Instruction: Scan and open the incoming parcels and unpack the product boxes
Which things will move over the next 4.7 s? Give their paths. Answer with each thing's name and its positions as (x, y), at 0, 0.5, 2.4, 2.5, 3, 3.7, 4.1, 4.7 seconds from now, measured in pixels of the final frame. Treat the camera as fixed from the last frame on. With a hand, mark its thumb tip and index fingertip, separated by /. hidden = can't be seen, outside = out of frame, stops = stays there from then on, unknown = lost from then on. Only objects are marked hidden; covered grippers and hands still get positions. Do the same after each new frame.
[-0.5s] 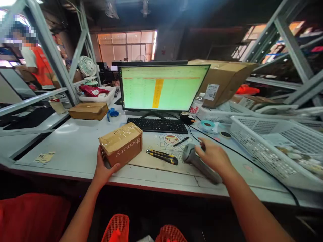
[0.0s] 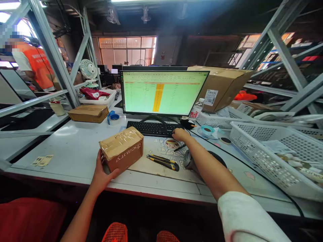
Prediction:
brown cardboard parcel with beauty logo: (122, 149) (114, 149) hidden hidden hidden outside (89, 147) (85, 149)
black and yellow utility knife: (163, 162) (163, 160) (53, 196) outside outside (128, 188) (169, 183) (175, 184)
left hand: (118, 167)/(100, 149) (111, 166)/(88, 154) unknown
right hand: (170, 136)/(173, 135) (157, 157)/(156, 150) (59, 202)/(66, 199) outside outside/(48, 235) (123, 192)/(133, 194) (165, 171)/(163, 176) (176, 164)/(178, 178)

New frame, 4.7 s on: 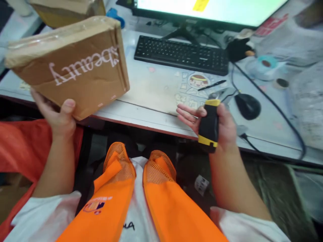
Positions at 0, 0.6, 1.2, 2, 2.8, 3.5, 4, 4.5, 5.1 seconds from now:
brown cardboard parcel with beauty logo: (73, 69) (78, 66) (157, 87) (150, 63) (142, 74) (155, 88) (134, 85) (135, 86) (137, 85)
black and yellow utility knife: (209, 124) (236, 121) (245, 47) (277, 84) (189, 92) (257, 73) (208, 92) (231, 103) (231, 103)
left hand: (77, 111)/(39, 81) (82, 112)/(52, 76) (139, 109)/(126, 74) (136, 92)/(115, 37) (136, 88)/(138, 38) (135, 106)/(119, 54) (119, 87)/(103, 54) (136, 88)/(133, 79) (135, 84)/(137, 71)
right hand: (220, 100)/(207, 119) (237, 105)/(226, 110) (204, 69)/(203, 70) (235, 88)/(228, 77) (183, 101)/(177, 81) (206, 87)/(188, 79) (194, 97)/(190, 87) (146, 68)/(146, 52) (143, 40)/(150, 57)

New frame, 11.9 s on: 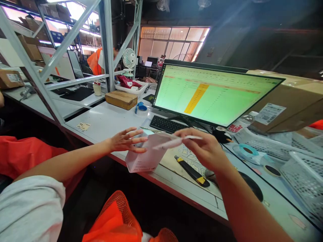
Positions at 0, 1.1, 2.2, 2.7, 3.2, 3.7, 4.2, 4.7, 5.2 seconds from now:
pink and white product box: (146, 153) (147, 156) (144, 148) (148, 151) (151, 155) (155, 159) (157, 156) stops
flat white sachet with beauty logo: (174, 142) (154, 131) (147, 129) (154, 130) (153, 132) (154, 136) (161, 139) hidden hidden
left hand: (139, 148)/(145, 152) (128, 145)/(136, 149) (140, 140)/(140, 126) (144, 142)/(141, 140) (148, 148)/(147, 148) (149, 155)/(151, 149) (153, 154)/(156, 148) stops
right hand: (178, 138)/(174, 140) (159, 132)/(166, 139) (149, 132)/(155, 137) (153, 157)/(146, 141) (157, 156)/(148, 142) (161, 158)/(150, 145) (164, 160)/(154, 150) (164, 165)/(157, 141) (164, 164)/(156, 148)

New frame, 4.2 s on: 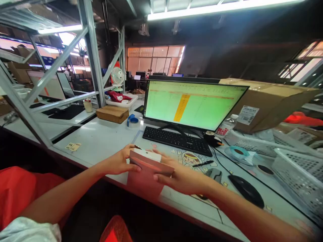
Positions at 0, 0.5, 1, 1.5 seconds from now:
left hand: (143, 173)/(146, 165) (143, 174)/(146, 165) (143, 173)/(147, 164) (143, 167)/(134, 141)
right hand: (154, 179)/(145, 168) (155, 185)/(146, 157) (156, 183)/(146, 165) (206, 178)/(213, 161)

